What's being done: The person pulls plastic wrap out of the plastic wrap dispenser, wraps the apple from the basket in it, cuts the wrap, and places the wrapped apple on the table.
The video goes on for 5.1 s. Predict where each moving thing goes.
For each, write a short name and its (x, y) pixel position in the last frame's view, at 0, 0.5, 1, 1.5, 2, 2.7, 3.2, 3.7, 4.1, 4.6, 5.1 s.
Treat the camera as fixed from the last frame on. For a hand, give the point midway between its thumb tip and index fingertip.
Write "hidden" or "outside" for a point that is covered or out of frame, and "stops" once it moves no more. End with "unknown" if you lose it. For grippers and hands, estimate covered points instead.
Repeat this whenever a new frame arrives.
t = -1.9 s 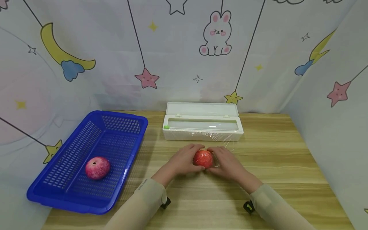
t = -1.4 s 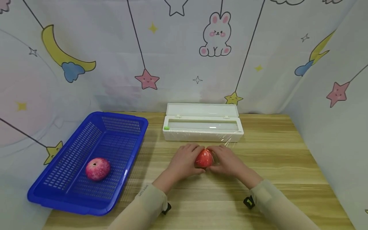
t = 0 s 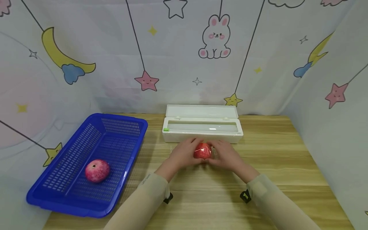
red apple: (202, 151) (203, 151) (204, 150) (204, 148) (203, 146) (203, 144) (204, 143) (205, 142) stops
clear plastic wrap sheet: (203, 146) (205, 147) (205, 145) (206, 144) (204, 142) (203, 140) (205, 140) (206, 138) stops
left hand: (201, 149) (200, 151) (200, 149) (200, 148) (200, 146) (199, 142) (198, 145) (197, 142) (197, 141) stops
right hand: (203, 151) (202, 149) (202, 148) (203, 143) (203, 149) (202, 144) (201, 143) (201, 141) (201, 141) (204, 142) (206, 138)

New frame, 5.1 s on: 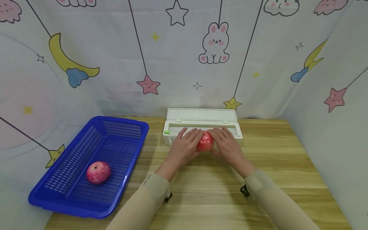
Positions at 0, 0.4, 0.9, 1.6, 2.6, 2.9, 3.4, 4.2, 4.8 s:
red apple: (205, 142) (206, 142) (205, 142) (205, 141) (205, 121) (206, 114) (207, 102) (211, 84) (212, 74)
clear plastic wrap sheet: (206, 139) (206, 139) (205, 139) (205, 138) (205, 121) (206, 114) (208, 104) (211, 86) (213, 77)
left hand: (198, 141) (198, 140) (195, 138) (195, 138) (197, 123) (197, 117) (199, 106) (201, 89) (202, 80)
right hand: (206, 141) (204, 141) (204, 141) (205, 138) (205, 122) (205, 116) (207, 105) (211, 87) (213, 78)

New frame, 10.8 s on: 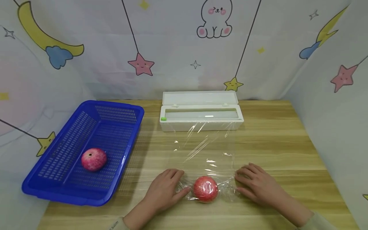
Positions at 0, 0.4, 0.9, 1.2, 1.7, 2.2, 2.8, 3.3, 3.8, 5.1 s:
red apple: (205, 189) (205, 189) (205, 189) (205, 189) (206, 189) (208, 188) (208, 182) (208, 177) (207, 171) (207, 159)
clear plastic wrap sheet: (204, 161) (205, 161) (205, 162) (206, 162) (205, 162) (205, 161) (204, 155) (204, 155) (204, 152) (204, 148)
left hand: (184, 179) (185, 179) (184, 180) (185, 178) (187, 179) (199, 192) (202, 182) (200, 174) (203, 170) (201, 160)
right hand: (230, 181) (226, 186) (224, 191) (225, 190) (208, 190) (207, 187) (208, 177) (209, 175) (209, 167) (207, 153)

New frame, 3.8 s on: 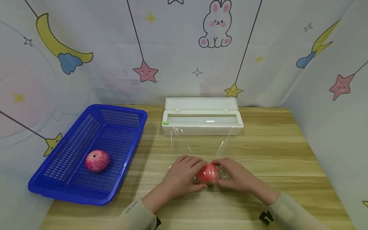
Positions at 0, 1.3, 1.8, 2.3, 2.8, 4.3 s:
red apple: (208, 174) (207, 163) (206, 158) (205, 154) stops
clear plastic wrap sheet: (205, 156) (205, 151) (204, 148) (204, 146) (204, 146) (196, 152)
left hand: (203, 174) (201, 163) (201, 158) (201, 153) (201, 152) (167, 122)
right hand: (209, 171) (207, 157) (207, 154) (205, 153) (206, 150) (202, 142)

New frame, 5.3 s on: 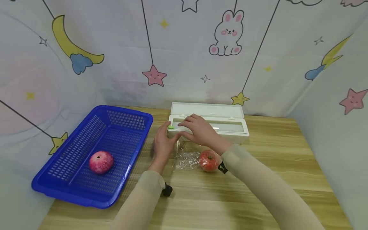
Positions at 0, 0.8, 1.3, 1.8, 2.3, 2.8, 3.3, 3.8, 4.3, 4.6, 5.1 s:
clear plastic wrap sheet: (202, 158) (202, 158) (202, 158) (202, 158) (202, 158) (202, 158) (202, 158) (202, 158) (217, 153) stops
green slide cutter: (171, 127) (174, 127) (175, 128) (193, 130) (214, 131) (234, 132) hidden hidden hidden hidden (247, 132)
left hand: (173, 127) (173, 127) (173, 128) (173, 128) (173, 128) (173, 128) (173, 127) (173, 128) (176, 134) (175, 140) (176, 158)
right hand: (177, 129) (170, 127) (176, 128) (193, 129) (214, 131) (232, 132) (238, 131) (228, 131) (229, 135) (231, 141) (231, 150)

